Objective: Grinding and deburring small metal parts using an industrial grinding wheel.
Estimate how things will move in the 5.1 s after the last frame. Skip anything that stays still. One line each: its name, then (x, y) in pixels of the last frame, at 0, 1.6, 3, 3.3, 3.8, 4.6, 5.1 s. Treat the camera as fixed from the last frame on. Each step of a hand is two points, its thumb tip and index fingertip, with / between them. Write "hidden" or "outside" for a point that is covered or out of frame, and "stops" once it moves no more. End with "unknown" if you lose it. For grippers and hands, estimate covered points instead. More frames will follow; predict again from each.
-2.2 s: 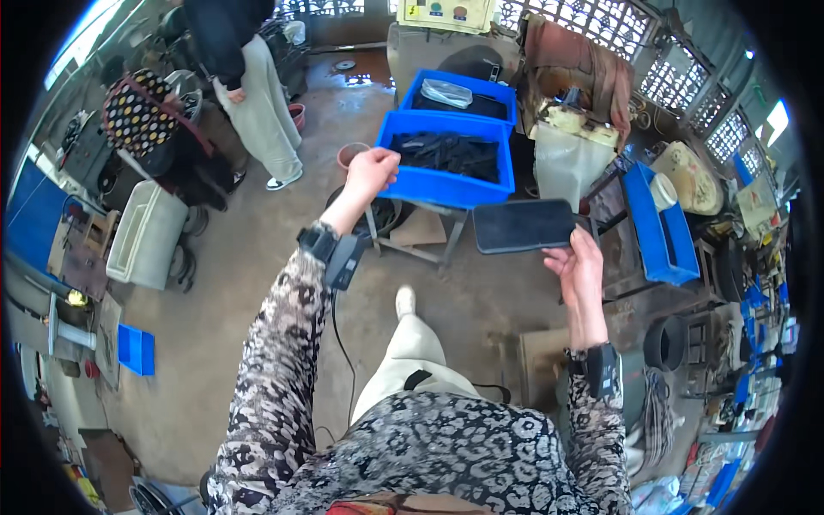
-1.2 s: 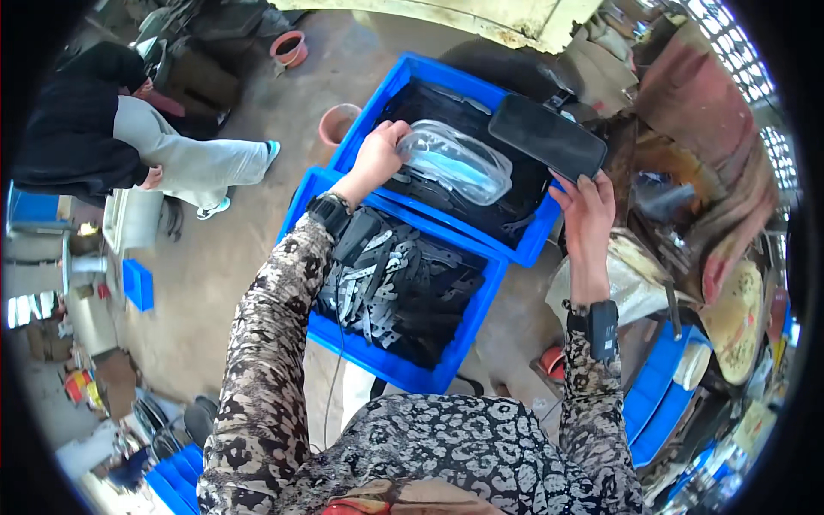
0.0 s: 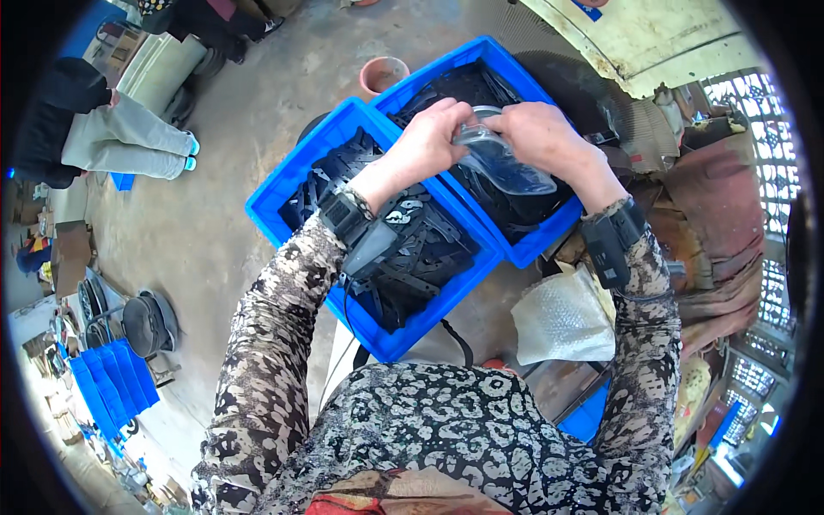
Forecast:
clear plastic container: (502, 157) (235, 130) stops
hinged metal clamp with lever handle: hidden (630, 280) (610, 300) (598, 266) (597, 260) (637, 244) (639, 238)
dark flat metal strip: hidden hidden (438, 132) (596, 203) (575, 222) hidden hidden
left hand: (461, 153)/(470, 132) (428, 133)/(432, 126) (456, 126)/(460, 123) (582, 183)/(593, 185) (556, 194)/(570, 205) (490, 186)/(506, 185) (545, 203)/(557, 192)
right hand: (506, 138)/(488, 129) (605, 307)/(617, 309) (555, 338)/(566, 333) (534, 305)/(544, 301) (534, 298)/(543, 295) (681, 212)/(682, 221) (689, 189)/(690, 193)

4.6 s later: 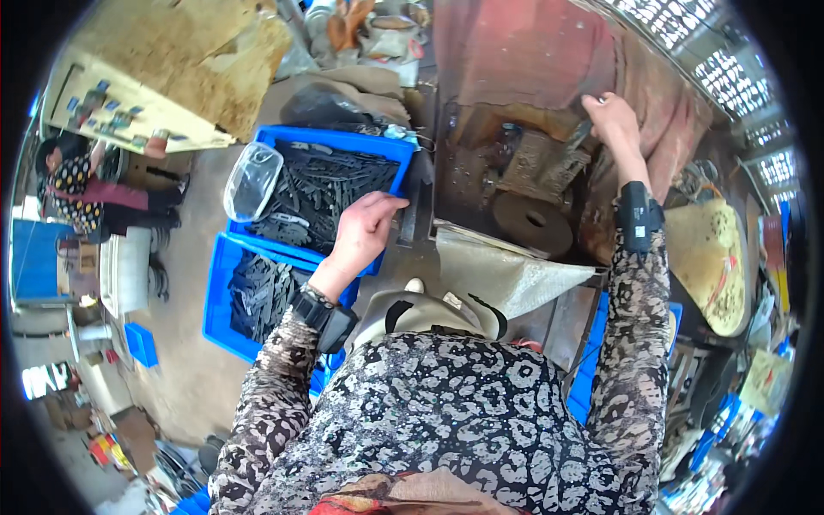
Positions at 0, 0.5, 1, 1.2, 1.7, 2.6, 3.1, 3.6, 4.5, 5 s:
hinged metal clamp with lever handle: (564, 161) (572, 151) (556, 143) (467, 123) (469, 184) (434, 209) (434, 209) (434, 209) (457, 190) (459, 187)
dark flat metal strip: hidden hidden hidden hidden (446, 164) (486, 186) (526, 173) (547, 223) (492, 277) (494, 276)
dark flat metal strip: hidden hidden hidden hidden hidden hidden hidden (300, 212) (446, 160) (449, 162)
left hand: (393, 215)/(404, 205) (396, 216)/(395, 202) (330, 293)/(317, 301) (252, 291)/(252, 287) (410, 173)/(409, 164) (431, 244)/(432, 238) (302, 281)/(297, 283) (309, 218)/(311, 213) (407, 173)/(433, 157) (411, 172)/(439, 158)
right hand: (587, 97)/(599, 103) (584, 68)/(592, 71) (560, 76)/(564, 60) (447, 42)/(465, 44) (492, 235)/(497, 228) (461, 186)/(451, 184) (499, 196)/(489, 192) (525, 241)/(520, 231) (491, 267)/(486, 252) (494, 264)/(490, 250)

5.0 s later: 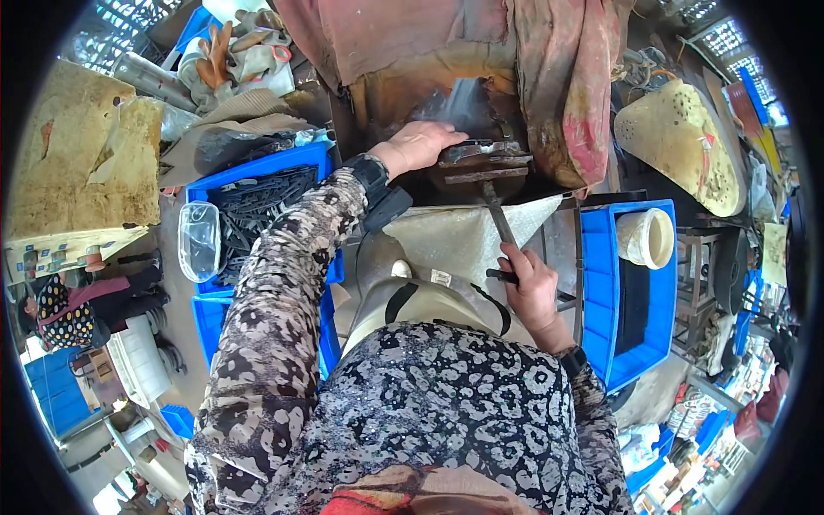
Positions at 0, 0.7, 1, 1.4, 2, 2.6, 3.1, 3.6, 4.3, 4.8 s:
hinged metal clamp with lever handle: (487, 179) (480, 193) (480, 193) (480, 193) (480, 193) (480, 193) (480, 193) (483, 179) (484, 183) (467, 109)
dark flat metal strip: (502, 276) (537, 154) (522, 133) (489, 125) (491, 121) (512, 159) (546, 230) (510, 268) (503, 272) (499, 7)
dark flat metal strip: (474, 145) (463, 141) (458, 139) (451, 136) hidden hidden hidden hidden hidden hidden
dark flat metal strip: hidden hidden hidden hidden hidden (288, 206) (412, 115) (466, 142) (470, 147) hidden
left hand: (432, 148)/(464, 139) (448, 163)/(452, 159) (452, 163)/(458, 156) (440, 155)/(444, 151) (292, 232)/(290, 233) (291, 217)/(293, 208) (393, 138)/(400, 132) (432, 146)/(446, 136) (424, 146)/(445, 138) (262, 234)/(260, 219)
right hand: (505, 263)/(505, 249) (546, 177)/(541, 172) (508, 149)/(509, 159) (481, 142)/(478, 144) (466, 132)/(450, 138) (492, 181)/(478, 176) (529, 241)/(521, 231) (500, 274)/(500, 252) (506, 273)/(503, 247) (466, 24)/(485, 14)

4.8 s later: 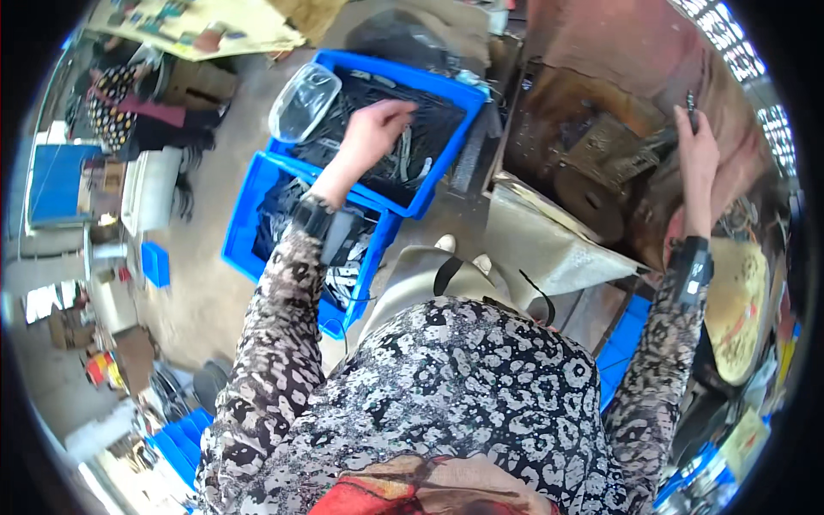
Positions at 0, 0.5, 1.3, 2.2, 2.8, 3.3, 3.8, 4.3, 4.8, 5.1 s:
hinged metal clamp with lever handle: (631, 160) (632, 165) (630, 151) (630, 151) (630, 151) (630, 151) (635, 153) (654, 164) (656, 164) (648, 162)
dark flat metal strip: (691, 112) (696, 105) hidden hidden (726, 443) (751, 245) (703, 102) (724, 105) (725, 107) (710, 97)
left hand: (407, 124)/(414, 110) (366, 166)/(372, 157) (395, 407)/(446, 402) outside unknown
right hand: (676, 108)/(685, 110) (683, 100)/(691, 104) outside/(669, 495) outside unknown

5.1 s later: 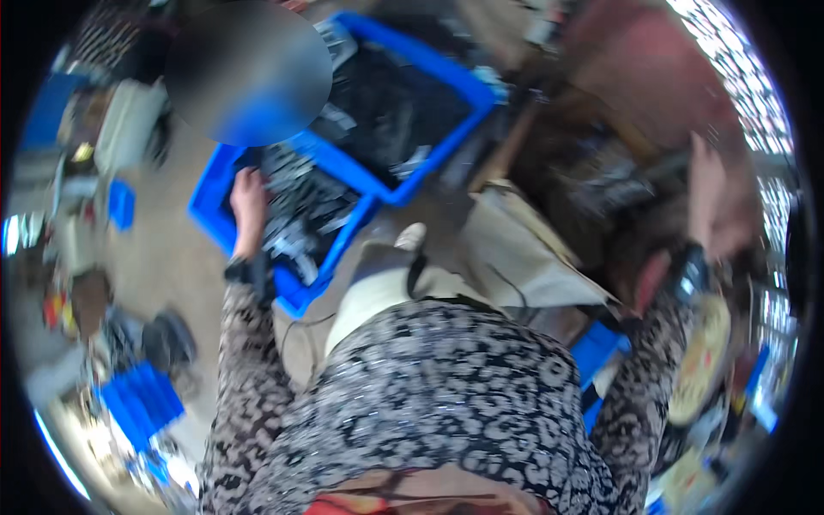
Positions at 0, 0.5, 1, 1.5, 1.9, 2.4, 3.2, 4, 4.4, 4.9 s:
hinged metal clamp with lever handle: (631, 180) (638, 167) (590, 138) (615, 182) (618, 182) (621, 181) (620, 178) (618, 184) (612, 178) (609, 178)
dark flat metal strip: (706, 129) (680, 107) (646, 85) hidden hidden hidden hidden hidden hidden hidden
dark flat metal strip: hidden (590, 128) (538, 127) (563, 150) (581, 169) (581, 171) hidden (581, 176) (575, 171) hidden
left hand: (248, 178)/(251, 175) (558, 128)/(565, 121) (519, 130)/(523, 128) (541, 177)/(570, 160) (548, 187)/(564, 180) (552, 184)/(558, 179) (556, 185)/(559, 181) (554, 192)/(558, 188) (551, 187)/(553, 185) (533, 166)/(548, 165)
right hand: (694, 131)/(696, 131) (691, 124)/(689, 127) (643, 91)/(645, 103) (670, 123)/(670, 120) unknown

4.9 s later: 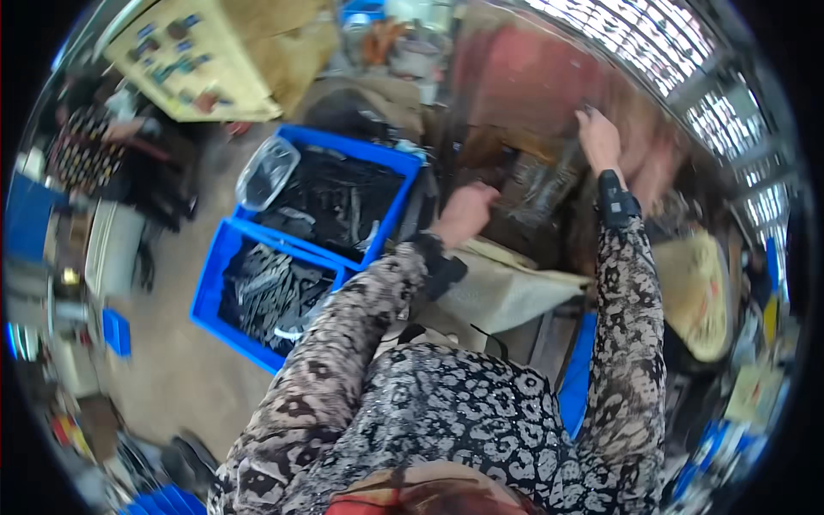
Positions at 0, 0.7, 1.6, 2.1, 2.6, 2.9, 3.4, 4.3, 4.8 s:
hinged metal clamp with lever handle: (548, 187) (531, 232) (535, 231) (537, 230) (537, 230) (534, 229) (542, 222) (543, 167) (551, 166)
dark flat metal strip: hidden (520, 301) (548, 221) (572, 257) (548, 283) (530, 294) (534, 286) (574, 100) (548, 221)
dark flat metal strip: hidden hidden (518, 202) (511, 166) (509, 189) (517, 198) (524, 197) hidden hidden
left hand: (481, 206)/(494, 199) (480, 196)/(475, 196) (511, 227)/(508, 224) (486, 180)/(505, 167) (489, 184)/(502, 183) (491, 192)/(507, 192) (485, 189)/(504, 186) (475, 208)/(479, 199) (518, 209)/(524, 207)
right hand: (581, 115)/(587, 118) (523, 304)/(528, 292) (546, 215)/(543, 203) (563, 260)/(563, 246) (536, 287)/(545, 277) (523, 300)/(532, 285) (531, 289)/(547, 271) (562, 107)/(572, 113) (544, 226)/(538, 221)

